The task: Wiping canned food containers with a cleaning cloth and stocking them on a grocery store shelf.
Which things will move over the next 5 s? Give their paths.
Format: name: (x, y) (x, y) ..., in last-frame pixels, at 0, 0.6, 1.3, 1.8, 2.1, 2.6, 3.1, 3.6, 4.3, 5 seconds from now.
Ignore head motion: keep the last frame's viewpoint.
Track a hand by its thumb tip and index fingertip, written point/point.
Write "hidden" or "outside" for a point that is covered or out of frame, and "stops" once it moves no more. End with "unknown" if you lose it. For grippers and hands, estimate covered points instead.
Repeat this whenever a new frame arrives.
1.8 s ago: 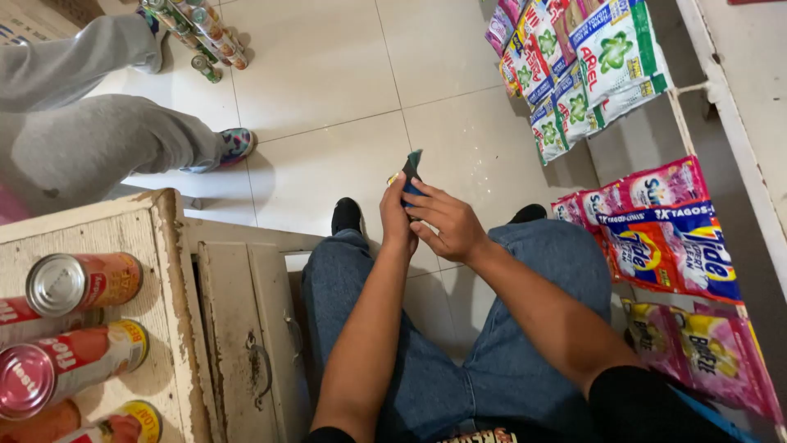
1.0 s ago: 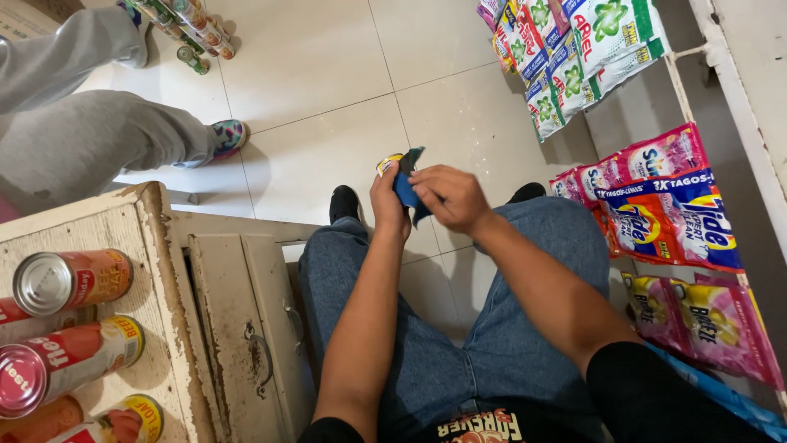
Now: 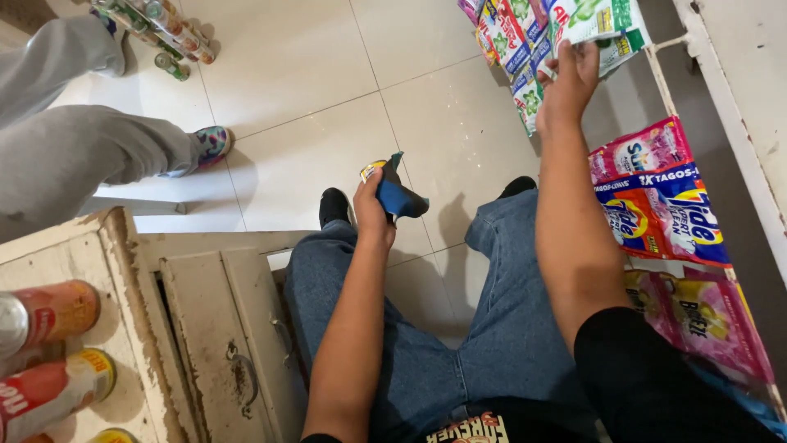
yellow Argentina corned beef can: (374, 175) (376, 175) (374, 174) (377, 174) (378, 173) (380, 173) (378, 166) (378, 166) (354, 167) (366, 192)
blue, teal and gray cleaning cloth: (397, 192) (400, 192) (397, 192) (401, 191) (401, 190) (403, 191) (401, 186) (400, 186) (361, 177) (360, 168)
strip of white and green Ariel sachets: (580, 22) (572, 20) (560, 12) (595, 12) (593, 14) (575, 30) (597, 20) (576, 37) stops
left hand: (375, 169)/(383, 168) (378, 169)/(387, 167) (376, 169)/(383, 166) (381, 167)/(389, 165) (381, 167)/(389, 164) (384, 166)/(392, 164) (381, 160)/(388, 157) (381, 160)/(388, 157) (341, 165)/(355, 163) (345, 166)/(369, 156)
right hand: (567, 44)/(572, 34) (601, 15)/(598, 24) (577, 10)/(581, 15) (654, 26)/(655, 15) (637, 29)/(638, 19) (594, 46)/(597, 45) (545, 69)/(545, 62) (520, 97)/(533, 85) (367, 229)/(359, 189) (359, 224)/(355, 179)

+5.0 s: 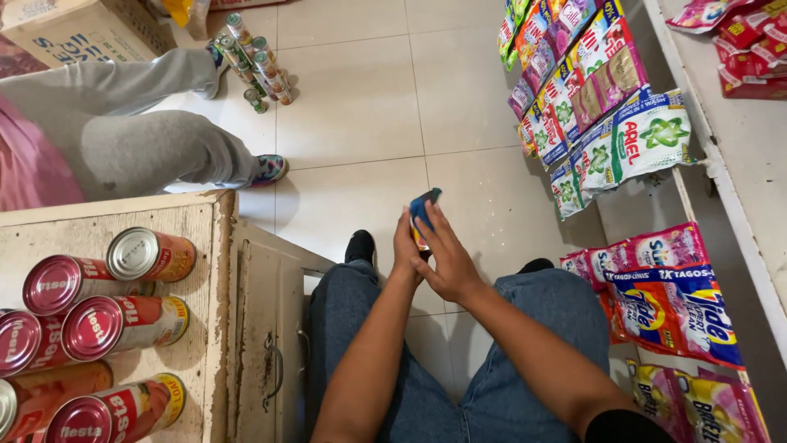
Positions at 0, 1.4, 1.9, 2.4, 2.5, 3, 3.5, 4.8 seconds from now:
yellow Argentina corned beef can: (418, 234) (412, 214) (422, 216) (417, 218) (420, 219) (415, 216) (420, 217) (429, 218)
blue, teal and gray cleaning cloth: (424, 209) (425, 233) (434, 236) (432, 233) (434, 236) (428, 229) (435, 239) (444, 226)
left hand: (405, 207)/(428, 204) (397, 203)/(415, 203) (409, 204)/(433, 203) (400, 206)/(424, 204) (404, 207)/(430, 206) (399, 208)/(422, 202) (405, 210)/(431, 206) (431, 215)/(438, 201)
right hand: (412, 258)/(418, 217) (429, 238)/(429, 224) (427, 247)/(431, 222) (432, 245)/(422, 221) (428, 249)/(425, 223) (444, 238)/(423, 219) (429, 244)/(428, 219) (432, 246)/(441, 197)

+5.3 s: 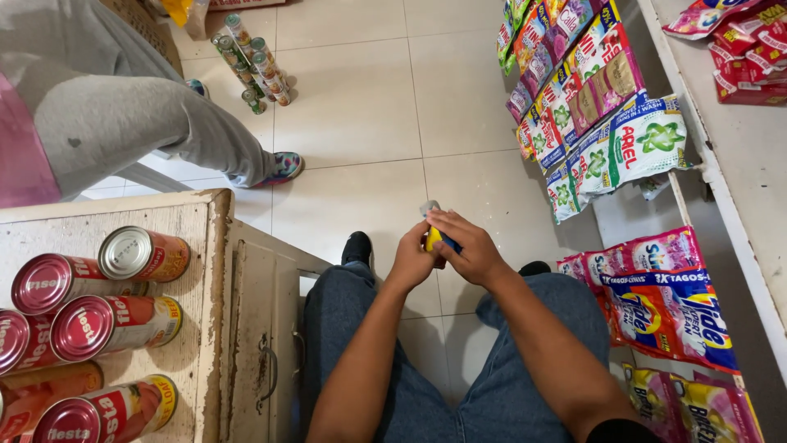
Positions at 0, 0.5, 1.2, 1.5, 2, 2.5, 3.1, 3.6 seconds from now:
yellow Argentina corned beef can: (433, 237) (430, 239) (431, 241) (424, 237) (429, 232) (408, 217) stops
blue, teal and gray cleaning cloth: (443, 230) (435, 219) (429, 220) (430, 216) (436, 217) (425, 219) (427, 218) (429, 224)
left hand: (442, 244)/(441, 220) (441, 236)/(440, 226) (442, 236)/(436, 213) (437, 232)/(428, 215) (434, 231)/(428, 213) (412, 215)/(417, 211) (405, 214)/(424, 211) (412, 213)/(429, 213)
right hand: (435, 241)/(428, 217) (436, 237)/(432, 231) (439, 234)/(436, 216) (440, 236)/(440, 217) (445, 227)/(446, 204) (436, 235)/(435, 204) (452, 233)/(438, 209) (431, 245)/(441, 213)

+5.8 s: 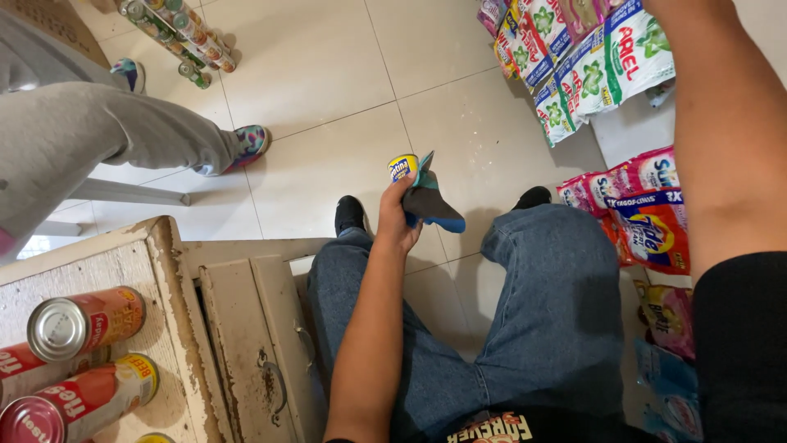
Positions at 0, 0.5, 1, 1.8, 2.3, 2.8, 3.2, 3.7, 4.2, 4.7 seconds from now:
yellow Argentina corned beef can: (403, 172) (406, 173) (408, 172) (348, 175) (354, 177) (358, 167) (388, 169) (423, 214) (426, 177) (412, 176)
blue, teal and gray cleaning cloth: (429, 199) (431, 200) (433, 198) (360, 182) (361, 177) (366, 174) (394, 180) (437, 217) (436, 185) (461, 159)
strip of pink and gold sachets: hidden hidden (605, 29) hidden hidden hidden hidden (584, 35) stops
left hand: (410, 174)/(420, 172) (411, 175)/(421, 175) (413, 172)/(424, 170) (352, 172)/(352, 163) (353, 175)/(356, 167) (353, 168)/(354, 151) (387, 169)/(370, 161) (425, 213)/(422, 187) (413, 174)/(423, 178) (384, 171)/(419, 170)

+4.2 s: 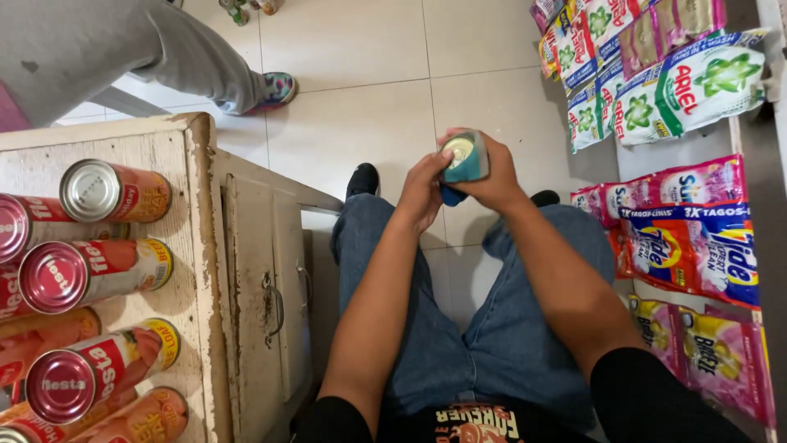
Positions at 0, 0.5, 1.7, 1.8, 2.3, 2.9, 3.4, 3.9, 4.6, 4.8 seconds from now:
yellow Argentina corned beef can: (457, 158) (442, 154) (452, 154) (446, 150) (467, 125) (483, 116) hidden hidden hidden hidden
blue, teal and gray cleaning cloth: (467, 166) (500, 143) (507, 136) (495, 144) (501, 143) (504, 151) hidden hidden hidden hidden
left hand: (443, 153)/(451, 159) (414, 144)/(450, 150) (426, 144)/(453, 144) (422, 143)/(447, 143) (442, 159)/(444, 134) (462, 139)/(463, 116) unknown
right hand: (443, 175)/(450, 135) (499, 136)/(493, 118) (485, 122)/(480, 125) (470, 137)/(469, 135) (466, 147)/(467, 131) (476, 149)/(497, 120) unknown

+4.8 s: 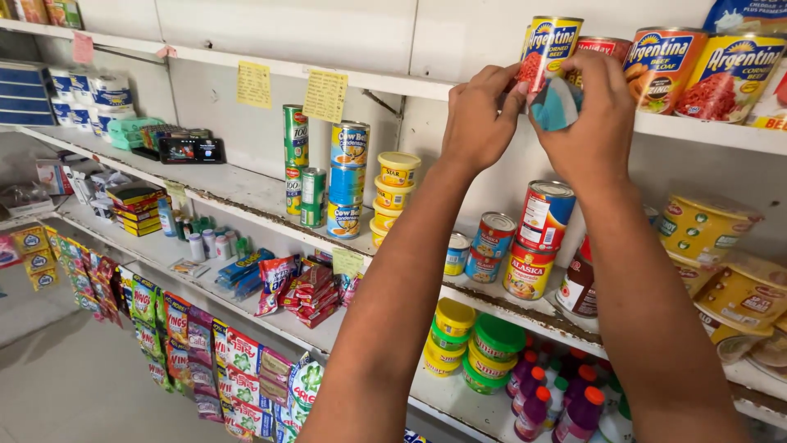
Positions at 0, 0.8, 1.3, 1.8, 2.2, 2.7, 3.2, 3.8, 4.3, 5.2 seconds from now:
yellow Argentina corned beef can: (550, 54) (549, 52) (547, 49) (545, 50) (540, 48) (535, 51) (505, 91) hidden hidden hidden
blue, teal and gray cleaning cloth: (555, 106) (541, 115) (537, 115) (533, 120) (529, 119) (531, 123) (517, 228) outside outside hidden
left hand: (524, 88)/(524, 67) (525, 79)/(523, 66) (529, 78)/(521, 63) (526, 80)/(520, 65) (523, 78)/(514, 66) (518, 82)/(511, 69) (496, 122)/(474, 87) outside unknown
right hand: (534, 103)/(568, 70) (534, 123)/(551, 82) (533, 126)/(551, 82) (529, 128)/(544, 86) (524, 125)/(536, 95) (526, 130)/(537, 99) (498, 243)/(530, 200) outside unknown

